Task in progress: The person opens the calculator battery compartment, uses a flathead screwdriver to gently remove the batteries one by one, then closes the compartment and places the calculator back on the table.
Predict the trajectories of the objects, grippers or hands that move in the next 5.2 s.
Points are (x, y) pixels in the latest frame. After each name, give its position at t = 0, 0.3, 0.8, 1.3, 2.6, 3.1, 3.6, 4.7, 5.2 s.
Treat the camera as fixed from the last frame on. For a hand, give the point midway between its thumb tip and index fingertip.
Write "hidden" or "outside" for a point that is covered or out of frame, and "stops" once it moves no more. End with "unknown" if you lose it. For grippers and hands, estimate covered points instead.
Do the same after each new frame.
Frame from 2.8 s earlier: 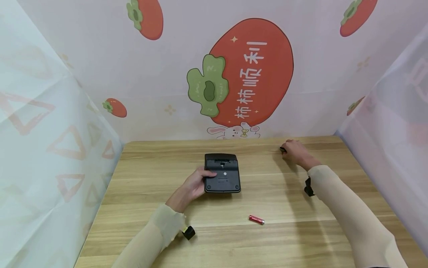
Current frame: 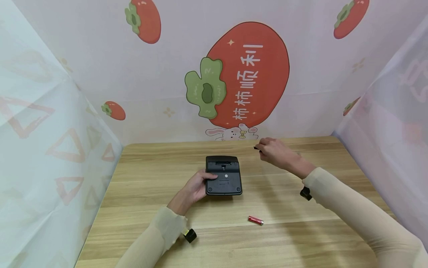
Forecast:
black battery cover: (257, 149) (253, 150) (246, 152) (239, 154) (227, 160) (224, 163) stops
right hand: (256, 151) (252, 152) (245, 154) (238, 157) (227, 162) (223, 165) stops

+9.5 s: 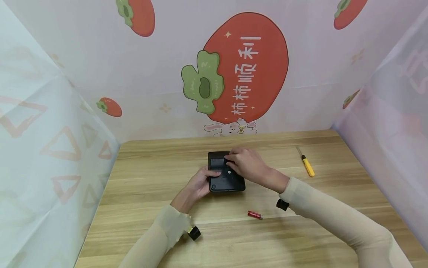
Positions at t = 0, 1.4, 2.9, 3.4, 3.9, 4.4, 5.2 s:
black calculator: (226, 171) (226, 168) (221, 166) (220, 166) (220, 165) (221, 163) (223, 160)
left hand: (219, 168) (210, 156) (215, 155) stops

